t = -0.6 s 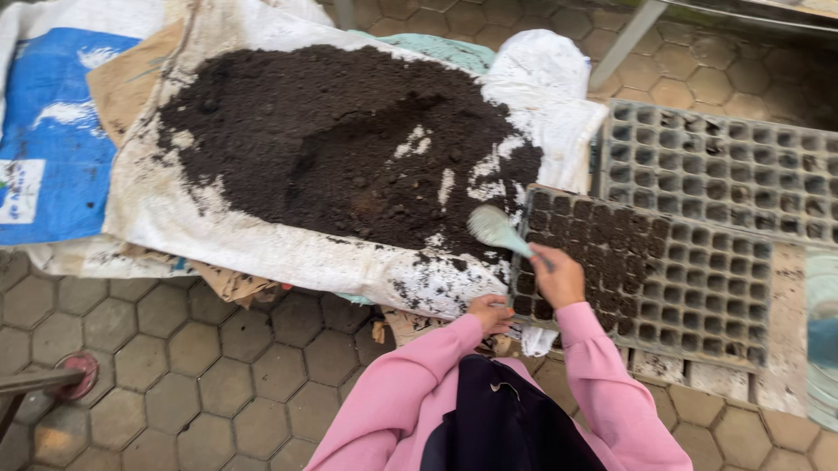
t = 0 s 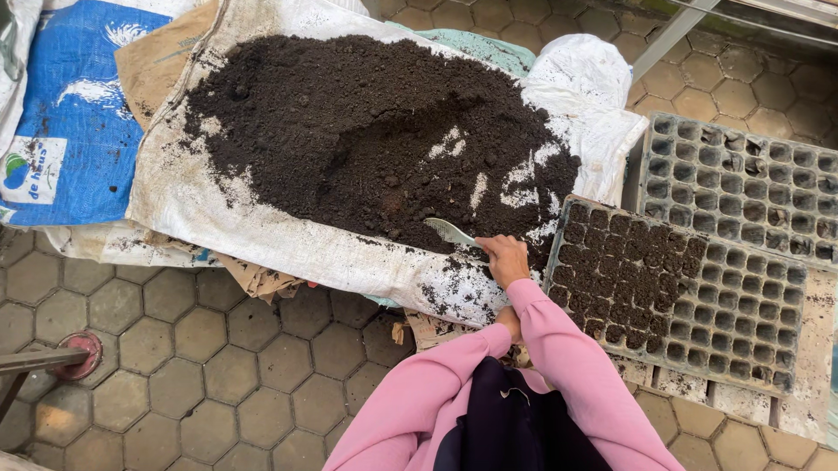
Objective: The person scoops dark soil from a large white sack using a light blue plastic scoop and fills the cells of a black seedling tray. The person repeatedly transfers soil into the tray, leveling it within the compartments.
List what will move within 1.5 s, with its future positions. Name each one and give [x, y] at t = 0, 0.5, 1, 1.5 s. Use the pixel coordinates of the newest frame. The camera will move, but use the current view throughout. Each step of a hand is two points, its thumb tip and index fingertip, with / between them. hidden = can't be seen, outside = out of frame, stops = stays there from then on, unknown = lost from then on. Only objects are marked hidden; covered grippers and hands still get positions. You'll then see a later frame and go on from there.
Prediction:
light blue plastic scoop: [453, 233] [444, 241] [455, 232] [640, 270]
left hand: [545, 329]/[535, 316] [544, 319]/[541, 307] [536, 319]/[536, 307] [529, 315]/[527, 309]
right hand: [487, 248]/[477, 242] [474, 257]/[467, 250] [492, 250]/[484, 242] [664, 319]/[666, 304]

